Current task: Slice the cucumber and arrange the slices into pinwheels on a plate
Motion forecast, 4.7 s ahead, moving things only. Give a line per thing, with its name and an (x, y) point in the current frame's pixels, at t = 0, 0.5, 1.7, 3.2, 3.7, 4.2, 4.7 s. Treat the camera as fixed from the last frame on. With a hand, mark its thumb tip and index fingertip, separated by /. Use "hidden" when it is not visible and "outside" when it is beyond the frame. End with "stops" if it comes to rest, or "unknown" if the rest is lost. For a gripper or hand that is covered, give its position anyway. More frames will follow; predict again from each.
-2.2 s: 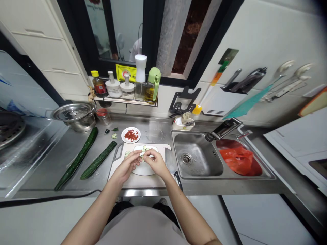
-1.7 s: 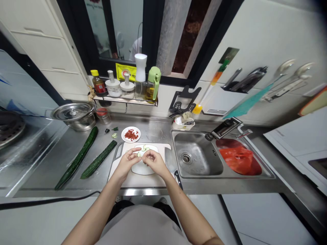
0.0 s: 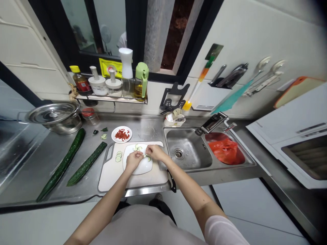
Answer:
left hand: (143, 156)/(142, 154) (144, 157)/(145, 156) (146, 155)/(147, 156) (146, 156)/(147, 155) (147, 155)/(148, 156) (138, 158)/(139, 157) (117, 160)/(114, 159)
right hand: (148, 153)/(147, 153) (149, 154)/(149, 155) (153, 154)/(153, 154) (154, 155)/(153, 156) (158, 158)/(157, 160) (159, 160)/(158, 163) (156, 160)/(155, 163)

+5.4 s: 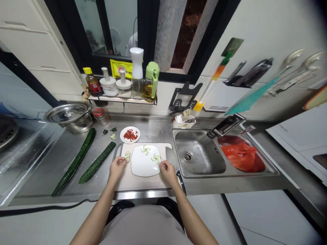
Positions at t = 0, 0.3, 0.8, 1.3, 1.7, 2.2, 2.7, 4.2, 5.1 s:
thin cucumber slice: (131, 161) (134, 161) (139, 164) (140, 165) (140, 164) (142, 166) (143, 166) (143, 169) (144, 172)
right hand: (161, 163)/(160, 166) (151, 162)/(150, 163) (141, 161)/(140, 162) (143, 163)/(142, 165) (143, 166)/(142, 166) (145, 166)/(143, 167) (146, 166)/(144, 167) (147, 168)/(146, 169) (147, 172)/(146, 172)

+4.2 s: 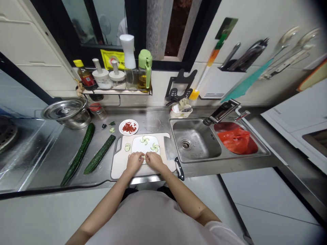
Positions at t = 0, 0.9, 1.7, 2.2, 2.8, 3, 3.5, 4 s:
left hand: (142, 158)/(144, 156) (143, 158)/(144, 157) (144, 158)/(145, 157) (143, 158)/(145, 157) (143, 158)/(145, 158) (143, 158)/(144, 158) (143, 158)/(145, 158) (133, 155)/(135, 153)

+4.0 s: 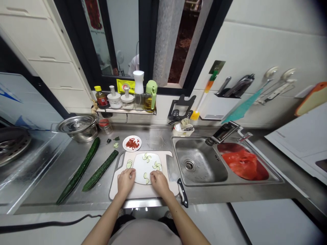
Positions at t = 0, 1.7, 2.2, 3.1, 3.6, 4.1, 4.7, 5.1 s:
thin cucumber slice: (129, 165) (129, 164) (139, 167) (143, 165) (145, 167) (143, 165) (144, 165) (144, 171)
left hand: (133, 173)/(135, 171) (128, 164)/(127, 162) (139, 166)/(137, 164) (142, 163)/(142, 162) (144, 165)/(145, 164) (142, 167)/(142, 160) (144, 166)/(141, 155) (144, 170)/(142, 159)
right hand: (153, 176)/(150, 176) (160, 177)/(156, 178) (153, 171)/(150, 171) (148, 165)/(147, 166) (147, 167)/(145, 167) (146, 168)/(145, 168) (146, 167)/(145, 170) (147, 171)/(147, 174)

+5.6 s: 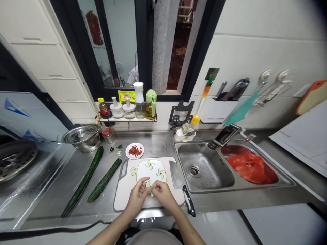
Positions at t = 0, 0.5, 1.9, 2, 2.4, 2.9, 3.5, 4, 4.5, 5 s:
left hand: (149, 187)/(149, 179) (149, 192)/(149, 187) (147, 187)/(148, 186) (147, 187)/(148, 186) (147, 186)/(148, 186) (148, 183)/(148, 186) (150, 184)/(148, 186) (149, 184)/(148, 186) (148, 184)/(147, 186) (144, 184)/(145, 184)
right hand: (153, 189)/(153, 191) (153, 193)/(153, 195) (153, 185)/(152, 185) stops

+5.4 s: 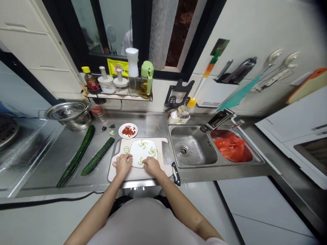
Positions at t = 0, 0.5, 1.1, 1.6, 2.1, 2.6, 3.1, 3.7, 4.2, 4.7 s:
thin cucumber slice: (126, 150) (126, 150) (126, 150) (126, 150) (126, 150) (126, 150) (130, 149) (136, 149) stops
left hand: (130, 158)/(132, 157) (131, 160)/(132, 158) (131, 159)/(133, 158) (128, 159)/(130, 157) (123, 153)/(123, 151) (126, 150)/(124, 150) unknown
right hand: (146, 163)/(143, 163) (145, 164)/(143, 165) (145, 161)/(142, 163) (151, 157)/(147, 156) (153, 158)/(149, 157) (153, 159)/(149, 158) (152, 158)/(149, 157) (138, 148)/(137, 147) (139, 148)/(138, 148) (138, 150)/(136, 150)

